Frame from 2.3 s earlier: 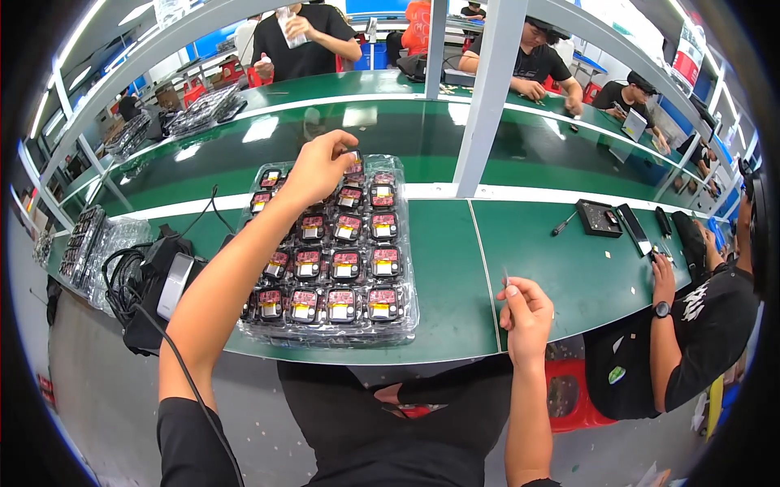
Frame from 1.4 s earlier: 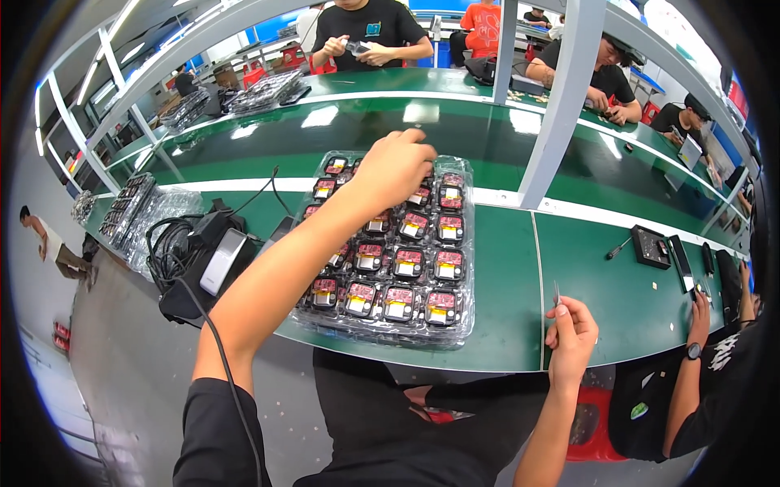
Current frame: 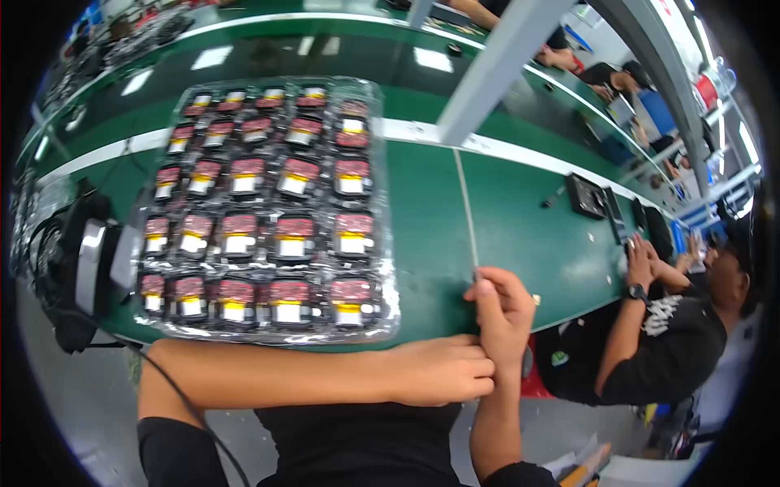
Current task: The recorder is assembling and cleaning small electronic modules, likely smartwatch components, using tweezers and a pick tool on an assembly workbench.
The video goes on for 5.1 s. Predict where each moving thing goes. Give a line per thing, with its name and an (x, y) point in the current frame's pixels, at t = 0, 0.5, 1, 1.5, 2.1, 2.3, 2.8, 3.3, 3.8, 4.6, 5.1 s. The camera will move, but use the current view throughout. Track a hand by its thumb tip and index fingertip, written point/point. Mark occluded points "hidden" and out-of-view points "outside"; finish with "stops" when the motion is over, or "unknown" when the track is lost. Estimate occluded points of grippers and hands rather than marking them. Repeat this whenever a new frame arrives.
metal tweezers: (477, 280) (474, 276) (474, 275) (473, 274) (477, 270) (482, 265) (482, 276) (490, 280) (501, 279) (518, 275) (520, 279)
left hand: (464, 394)/(475, 388) (471, 386)/(489, 384) (478, 383)/(489, 382) (481, 384)/(490, 385) (481, 381)/(492, 380) (477, 378)/(490, 382) (479, 381)/(488, 380) (476, 380)/(491, 380) (473, 377)/(485, 380) (477, 365)/(481, 363) (463, 364)/(472, 353)
right hand: (485, 284)/(482, 273) (476, 285)/(477, 274) (476, 283)/(478, 272) (477, 283)/(477, 273) (480, 281)/(480, 270) (485, 276)/(483, 269) (478, 280)/(477, 290) (482, 279)/(486, 301) (504, 280)/(489, 296) (507, 280)/(510, 267) (509, 284)/(520, 269)

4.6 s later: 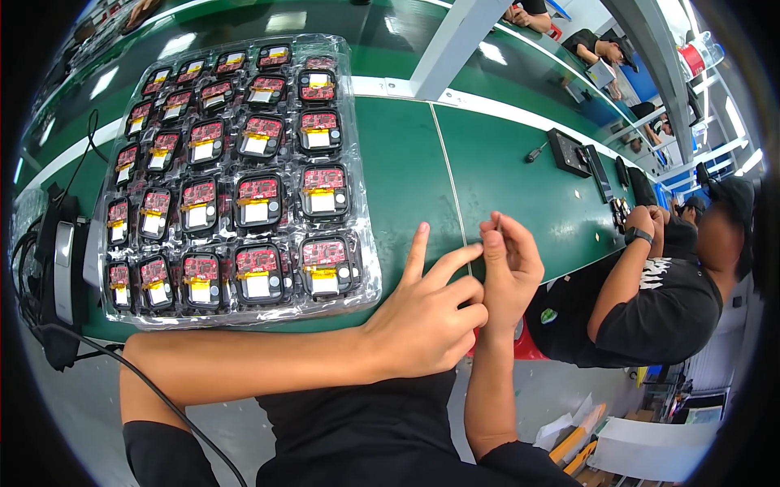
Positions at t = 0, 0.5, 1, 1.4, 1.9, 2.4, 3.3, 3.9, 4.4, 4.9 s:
metal tweezers: (497, 226) (500, 231) (472, 235) (465, 242) (463, 252) stops
left hand: (463, 327)/(468, 325) (448, 327)/(457, 315) (434, 326)/(458, 307) stops
right hand: (486, 233)/(488, 218) (488, 237)/(498, 220) (470, 239)/(473, 220) (470, 244)/(471, 241) (469, 250)/(472, 252) stops

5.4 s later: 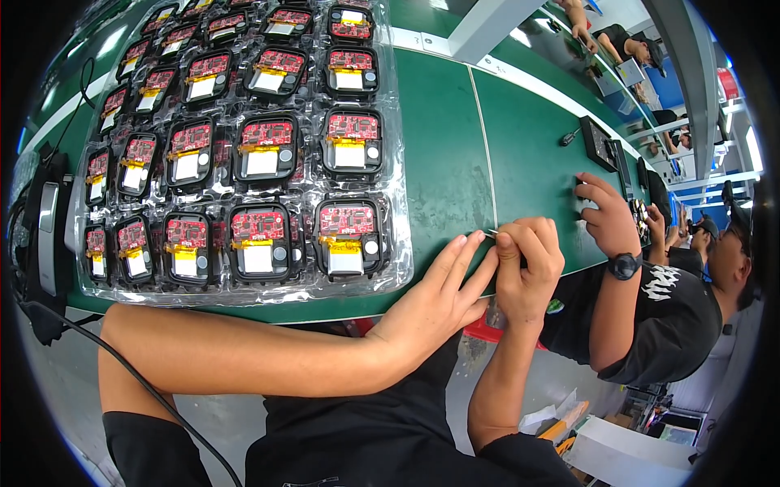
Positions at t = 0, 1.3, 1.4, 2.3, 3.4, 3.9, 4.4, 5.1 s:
metal tweezers: (494, 234) (527, 253) (530, 263) (525, 326) (522, 327) (517, 330) (516, 333) (522, 334)
left hand: (450, 312)/(480, 285) (453, 308)/(503, 280) (454, 308)/(503, 278) (516, 319)/(508, 327) (517, 320)/(497, 335) (517, 324)/(492, 342) stops
right hand: (500, 230)/(502, 234) (535, 250)/(533, 253) (533, 258)/(533, 260) (513, 329)/(525, 314) (504, 331)/(522, 312) (493, 332)/(517, 320) (486, 334)/(518, 321) (493, 336)/(521, 322)

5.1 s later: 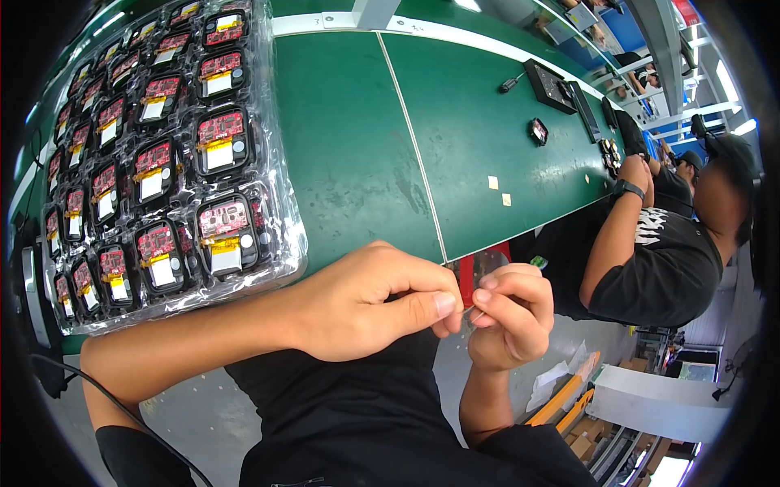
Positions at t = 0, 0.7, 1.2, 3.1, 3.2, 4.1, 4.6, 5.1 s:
metal tweezers: (473, 307) (492, 287) (479, 279) (508, 281) (508, 281) (504, 288) (511, 286) (505, 290)
left hand: (454, 298)/(442, 326) (457, 325)/(450, 350) (447, 333)/(430, 354) (462, 332)/(462, 346) (461, 332)/(462, 347) (458, 343)/(456, 362) (460, 338)/(465, 353) (459, 342)/(457, 360)
right hand: (444, 313)/(470, 293) (448, 317)/(466, 300) (517, 288)/(475, 262) (532, 268)/(510, 264) (532, 269)/(509, 265) (530, 278)/(507, 269) (538, 275)/(517, 266) (530, 278)/(508, 273)

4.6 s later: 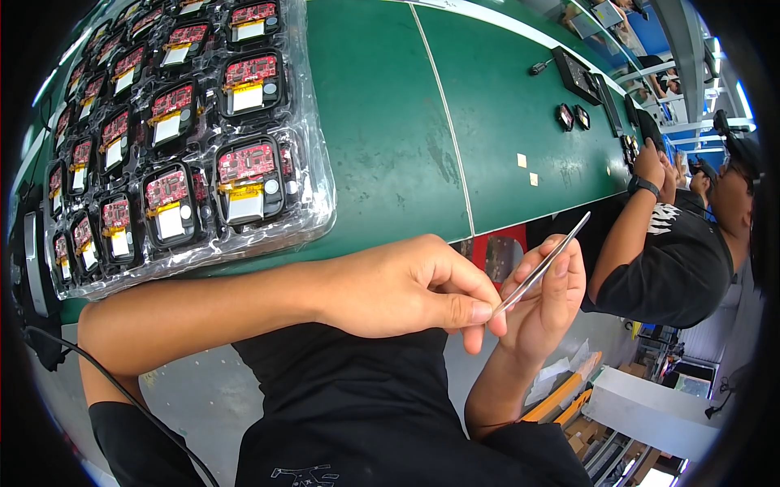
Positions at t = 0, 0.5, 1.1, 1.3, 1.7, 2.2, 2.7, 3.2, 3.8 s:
metal tweezers: (541, 265) (535, 268) (535, 268) (538, 268) (535, 270) (530, 271) (537, 271) (538, 275) (533, 286)
left hand: (488, 316)/(489, 333) (488, 320)/(481, 341) (489, 324)/(486, 341) (489, 323)/(492, 337) (488, 319)/(482, 338) (490, 325)/(481, 344) (491, 322)/(487, 341) (493, 314)/(483, 339) (488, 324)/(477, 350)
right hand: (567, 256)/(546, 246) (560, 258)/(537, 252) (558, 258)/(535, 252) (562, 258)/(542, 250) (561, 259)/(539, 251) (554, 260)/(534, 255) (558, 260)/(540, 251) (561, 266)/(544, 254) (558, 280)/(538, 264)

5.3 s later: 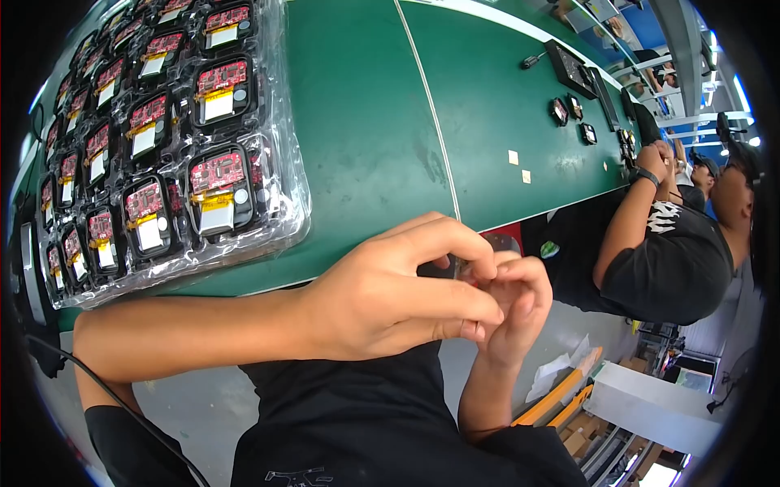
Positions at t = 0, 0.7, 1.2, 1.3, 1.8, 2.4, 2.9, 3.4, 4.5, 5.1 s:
metal tweezers: hidden (599, 143) (458, 154) (442, 160) (476, 195) (540, 289) (512, 256) (487, 228) (494, 219) (498, 229)
black smartwatch module with red circuit board: (558, 112) (558, 112) (420, 73) (386, 74) (379, 79) stops
black smartwatch module with red circuit board: (574, 107) (574, 107) (465, 85) (426, 82) (430, 86) stops
black smartwatch module with red circuit board: (587, 134) (587, 130) (551, 132) (540, 133) (445, 145) (489, 215) (446, 194) (468, 216) (459, 203) (456, 200)
left hand: (467, 350)/(492, 327) (475, 301)/(484, 277) (480, 309)/(480, 295) (482, 309)/(481, 295) (480, 304)/(484, 293) (490, 237)/(486, 169) (467, 220)/(468, 163) (466, 259)/(482, 183) (473, 243)/(482, 177) (473, 238)/(481, 175)
right hand: (532, 302)/(495, 271) (591, 124)/(596, 116) (445, 129)/(443, 86) (424, 135)/(419, 84) (451, 169)/(457, 135) (479, 262)/(537, 189) (499, 245)/(519, 194) (480, 240)/(484, 221) (490, 226)/(503, 211) (485, 223)/(495, 209)

